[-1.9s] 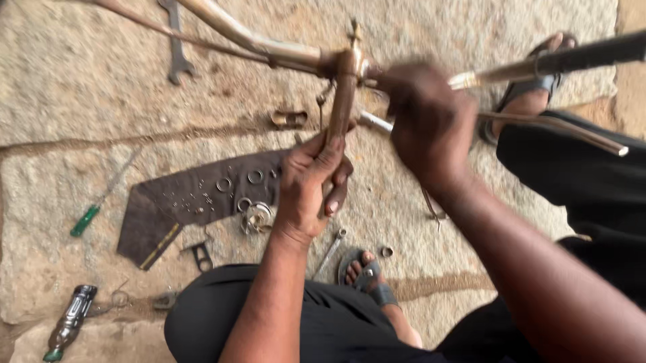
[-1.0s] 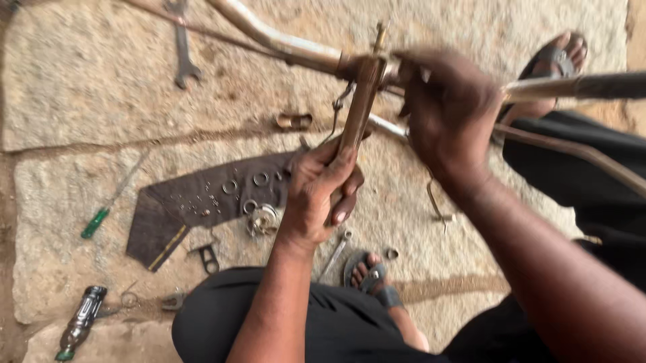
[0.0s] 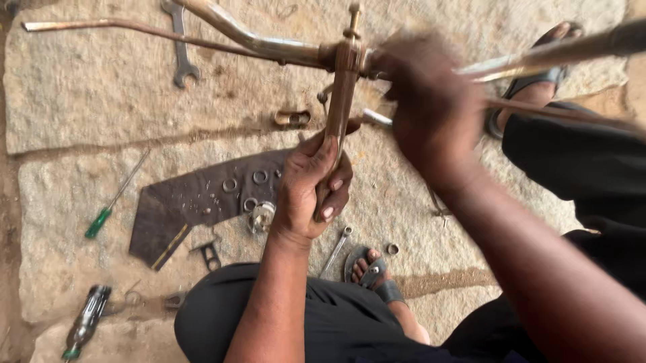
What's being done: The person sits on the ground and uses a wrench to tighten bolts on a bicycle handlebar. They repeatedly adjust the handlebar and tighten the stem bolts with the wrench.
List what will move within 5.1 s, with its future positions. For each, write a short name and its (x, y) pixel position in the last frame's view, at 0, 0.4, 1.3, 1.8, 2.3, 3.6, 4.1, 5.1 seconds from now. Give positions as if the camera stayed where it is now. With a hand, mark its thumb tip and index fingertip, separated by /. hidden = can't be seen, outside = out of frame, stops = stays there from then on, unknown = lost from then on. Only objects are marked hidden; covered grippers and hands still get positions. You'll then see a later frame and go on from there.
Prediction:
chrome bicycle handlebar with stem and brake levers: (348, 57) (339, 63) (333, 100) (328, 103) (335, 87) (307, 88) (324, 92) (338, 105)
small piece of dark sandpaper: (389, 66) (397, 72) (404, 98) (390, 86) (376, 59) (406, 82) (382, 78) (414, 89)
left hand: (327, 146)/(354, 127) (332, 148)/(350, 127) (340, 150)/(340, 170) (351, 149)/(345, 162) (351, 149)/(348, 159) (325, 137)/(336, 154) (348, 147)/(348, 154) (350, 160)/(348, 165)
right hand: (403, 79)/(394, 69) (400, 77)/(410, 52) (376, 89)/(381, 85) (382, 64)/(382, 68) (373, 66)/(373, 40) (378, 78)/(381, 72) (385, 73)/(382, 71) (393, 88)/(393, 85)

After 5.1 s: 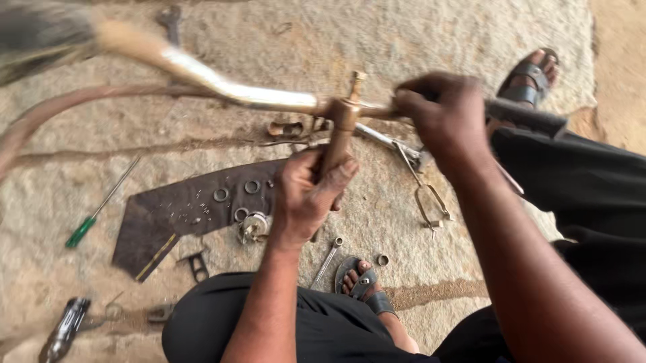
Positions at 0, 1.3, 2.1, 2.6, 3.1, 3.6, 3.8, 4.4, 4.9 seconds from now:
chrome bicycle handlebar with stem and brake levers: (344, 112) (337, 103) (347, 100) (330, 93) (339, 102) (337, 105) (332, 101) (353, 112) (314, 168)
small piece of dark sandpaper: (416, 99) (393, 100) (413, 85) (434, 91) (415, 89) (403, 105) (376, 114) (429, 68) (371, 119)
left hand: (356, 165)/(352, 171) (350, 153)/(348, 169) (351, 156)/(351, 173) (340, 143)/(347, 159) (349, 148)/(350, 170) (344, 147)/(348, 171) (343, 145)/(348, 170) (358, 166)/(350, 183) (291, 136)/(296, 110)
right hand: (395, 98)/(396, 95) (402, 91)/(402, 92) (394, 79)/(394, 75) (391, 79)/(391, 73) (387, 91)/(385, 84) (379, 82)/(381, 79) (372, 97)/(377, 93) (419, 74)/(417, 78) (361, 110)/(364, 110)

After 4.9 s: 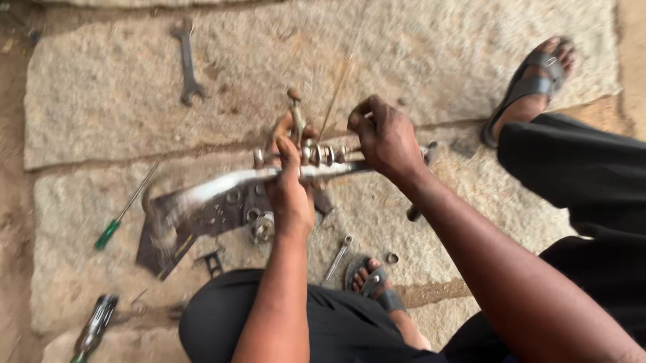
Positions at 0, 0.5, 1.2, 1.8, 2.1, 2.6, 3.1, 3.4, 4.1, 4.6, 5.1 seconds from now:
chrome bicycle handlebar with stem and brake levers: (308, 172) (297, 151) (294, 158) (292, 164) (296, 161) (294, 166) (296, 173) (286, 170) (276, 178) (284, 168) (285, 172)
small piece of dark sandpaper: (365, 122) (380, 136) (380, 132) (359, 145) (365, 147) (347, 146) (366, 154) (367, 164) (336, 166) (354, 155) (362, 150)
left hand: (283, 144)/(290, 117) (245, 128)/(286, 136) (238, 131)/(286, 130) (238, 128)/(281, 139) (245, 128)/(288, 146) (245, 126)/(285, 138) (232, 130)/(288, 135) (216, 137)/(280, 126) (203, 164)/(291, 161) (209, 141)/(255, 130) (226, 130)/(268, 125)
right hand: (355, 114)/(359, 114) (380, 140)/(379, 134) (357, 130)/(360, 121) (342, 143)/(345, 137) (347, 144)/(350, 139) (344, 148)/(353, 146) (354, 159)/(359, 160) (355, 155)/(356, 155) (344, 161)/(347, 164) (341, 151)/(344, 149) (344, 150)/(347, 150)

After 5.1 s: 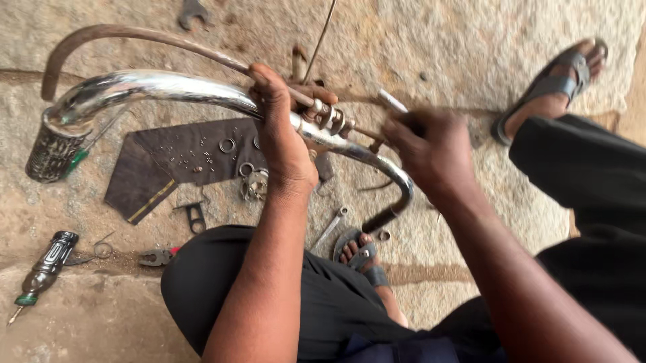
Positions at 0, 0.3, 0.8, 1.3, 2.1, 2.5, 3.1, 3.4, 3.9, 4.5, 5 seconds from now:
chrome bicycle handlebar with stem and brake levers: (318, 135) (321, 133) (321, 131) (328, 129) (320, 151) (296, 135) (294, 129) (284, 129) (298, 128) (303, 132) (311, 139)
small piece of dark sandpaper: (402, 127) (395, 139) (380, 129) (380, 125) (361, 152) (368, 156) (366, 156) (361, 157) (338, 147) (333, 153) (368, 167)
left hand: (264, 72)/(306, 78) (263, 75)/(295, 87) (260, 73)/(303, 94) (264, 78)/(307, 96) (275, 74)/(281, 88) (200, 79)/(227, 79) (179, 77)/(220, 84) (160, 80)/(204, 83) (180, 84)/(221, 93) (180, 81)/(228, 83) (185, 86)/(251, 90)
right hand: (382, 124)/(383, 125) (380, 128)/(379, 120) (373, 123)/(371, 117) (377, 116)/(375, 114) (363, 150)/(357, 141) (370, 162)/(369, 153) (371, 164)/(370, 150) (374, 155)/(373, 142) (351, 145)/(350, 139) (349, 154)/(350, 149) (354, 161)/(355, 162)

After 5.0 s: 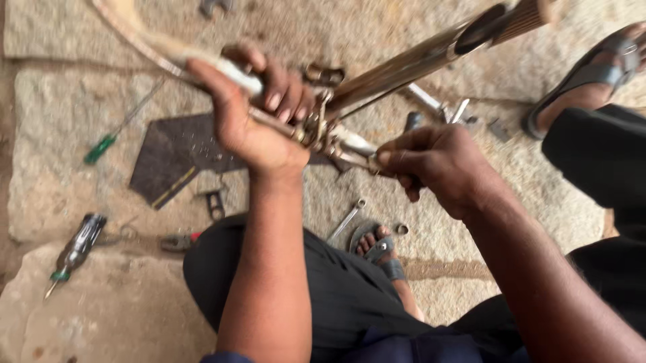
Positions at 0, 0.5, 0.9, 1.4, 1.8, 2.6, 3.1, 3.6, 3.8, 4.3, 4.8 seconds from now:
chrome bicycle handlebar with stem and brake levers: (321, 131) (311, 127) (312, 129) (292, 130) (303, 122) (285, 132) (306, 129) (346, 109) (353, 108) (352, 100) (356, 109)
small piece of dark sandpaper: (381, 159) (344, 140) (405, 140) (386, 144) (409, 144) (391, 142) (382, 138) (387, 136) (396, 118) (369, 98) (386, 90)
left hand: (194, 79)/(259, 82) (197, 72)/(241, 97) (198, 67)/(238, 94) (175, 80)/(221, 101) (163, 76)/(227, 86) (166, 85)/(217, 106) (204, 72)/(241, 80) (271, 60)/(295, 56) (295, 57)/(315, 64) (317, 52)/(348, 70) (300, 58)/(347, 78)
right hand: (366, 154)/(367, 154) (354, 141)/(355, 131) (404, 134)/(405, 128) (389, 141)/(390, 137) (395, 148)/(394, 149) (387, 136)/(386, 133) (390, 138)/(388, 132) (383, 147)/(383, 137) (390, 121)/(391, 111) (376, 105)/(378, 104) (388, 95)/(385, 94)

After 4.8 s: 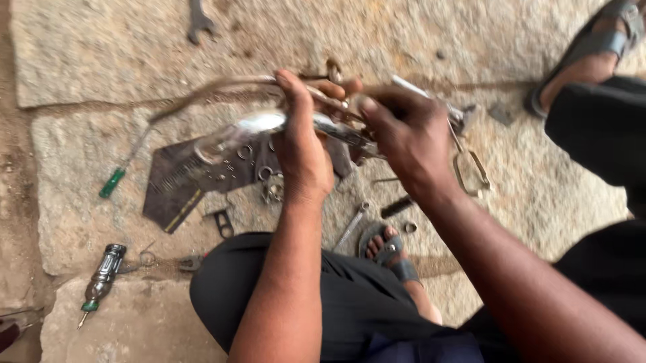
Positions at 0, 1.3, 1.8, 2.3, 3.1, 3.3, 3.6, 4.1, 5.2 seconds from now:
chrome bicycle handlebar with stem and brake levers: (338, 131) (359, 158) (338, 123) (338, 132) (341, 127) (337, 121) (337, 123) (335, 130) (334, 137)
small piece of dark sandpaper: (371, 105) (379, 147) (371, 121) (354, 111) (359, 106) (326, 83) (358, 96) (362, 113) (327, 94)
left hand: (276, 89)/(327, 100) (280, 78)/(329, 106) (313, 83)/(331, 82) (315, 91)/(344, 81) (289, 98)/(333, 58) (300, 105)/(337, 62) (278, 102)/(310, 49) (279, 112)/(332, 59) (269, 113)/(342, 66)
right hand: (374, 110)/(372, 108) (374, 137)/(377, 148) (377, 133)/(381, 125) (359, 118)/(366, 118) (359, 105)/(367, 100) (348, 87)/(355, 88) (369, 108)/(372, 107) (348, 106)/(356, 109) (345, 97)/(343, 92)

